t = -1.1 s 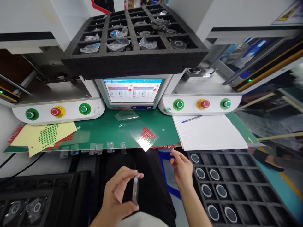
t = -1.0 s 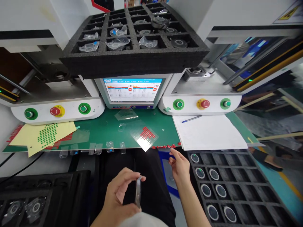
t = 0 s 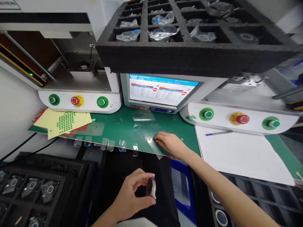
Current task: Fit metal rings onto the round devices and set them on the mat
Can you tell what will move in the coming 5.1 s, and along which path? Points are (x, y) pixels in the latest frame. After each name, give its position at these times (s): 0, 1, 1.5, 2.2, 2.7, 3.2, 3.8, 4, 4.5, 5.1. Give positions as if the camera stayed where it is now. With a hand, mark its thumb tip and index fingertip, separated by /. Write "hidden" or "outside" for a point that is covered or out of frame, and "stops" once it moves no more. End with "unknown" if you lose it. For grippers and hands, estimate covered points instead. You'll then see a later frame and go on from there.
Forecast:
round black watch body with silver rim: (151, 189) (150, 190) (144, 186) (156, 194) (160, 213) (160, 214) (148, 185) (148, 189) (148, 197) (158, 207)
small red sticker: hidden hidden hidden hidden outside outside (156, 188) (154, 187) (161, 204) hidden
left hand: (158, 205)/(157, 178) (152, 205)/(154, 180) (149, 196)/(148, 177) outside/(168, 188) outside/(171, 202) outside/(173, 206) (153, 206)/(164, 184) (147, 187)/(164, 194) (160, 204)/(164, 211) (168, 217)/(177, 211)
right hand: (153, 141)/(155, 141) (155, 141)/(155, 141) (152, 139)/(155, 139) (191, 226)/outside outside outside (184, 207)/(179, 213) (179, 201)/(176, 198) (165, 204)/(154, 188) (171, 205)/(168, 208)

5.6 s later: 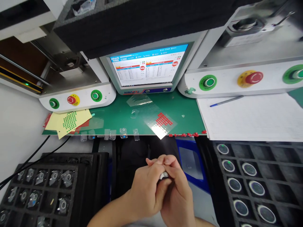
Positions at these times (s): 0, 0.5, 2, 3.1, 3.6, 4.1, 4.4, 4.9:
round black watch body with silver rim: (164, 175) (145, 125) (148, 124) stops
round black watch body with silver rim: hidden hidden hidden hidden outside (98, 207) (143, 181) (149, 213)
small red sticker: hidden hidden hidden hidden hidden hidden (164, 159) (143, 169)
left hand: (168, 181)/(173, 178) (145, 122)/(146, 121) (129, 180)/(135, 181) outside outside (103, 209)/(89, 200) (147, 189)/(135, 186) outside/(147, 187)
right hand: (165, 164)/(164, 169) (157, 124)/(157, 126) (158, 123)/(161, 129) unknown

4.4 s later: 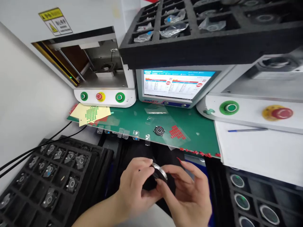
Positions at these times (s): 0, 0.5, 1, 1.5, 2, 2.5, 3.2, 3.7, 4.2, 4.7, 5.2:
round black watch body with silver rim: (159, 173) (163, 197) (158, 174) (158, 173) (157, 171) (150, 158) (153, 165) (156, 167) (165, 173) (167, 176) (171, 170)
small red sticker: (179, 160) (161, 162) (162, 172) (163, 182) (161, 180) (150, 158) (157, 166) (161, 167) (166, 169) hidden hidden
left hand: (160, 180)/(155, 171) (151, 222)/(158, 181) (163, 202)/(160, 161) (165, 199)/(162, 161) (163, 196)/(161, 160) (149, 173)/(155, 150) (158, 164)/(161, 173) (159, 176)/(169, 167) (165, 171)/(174, 181) (162, 159)/(173, 192) (169, 155)/(170, 182)
right hand: (160, 179)/(180, 163) (167, 196)/(165, 165) (165, 179)/(168, 182) (161, 178)/(164, 186) (161, 176)/(164, 187) (172, 164)/(174, 178) (160, 164)/(157, 157) (163, 165)/(161, 160) (177, 176)/(172, 159) (165, 194)/(184, 176) (165, 182)/(183, 184)

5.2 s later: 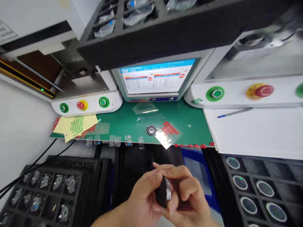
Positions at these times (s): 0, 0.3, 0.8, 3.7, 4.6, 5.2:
round black watch body with silver rim: (151, 131) (151, 129) (152, 125) (148, 119) (151, 122) hidden
round black watch body with silver rim: (164, 191) (198, 163) (193, 134) (174, 119) (172, 120) (171, 122)
round black watch body with silver rim: (82, 72) hidden hidden (122, 123) stops
round black watch body with silver rim: (251, 40) (251, 40) (251, 40) (240, 87) hidden hidden
left hand: (161, 169)/(167, 200) (154, 137)/(153, 127) (157, 130)/(155, 125) (123, 123)/(125, 121) (150, 126)/(154, 119) (150, 121)/(152, 118)
right hand: (161, 206)/(180, 203) (190, 166)/(214, 175) (185, 135)/(195, 134) (229, 99)/(225, 94) (170, 123)/(168, 118) (168, 123)/(167, 120)

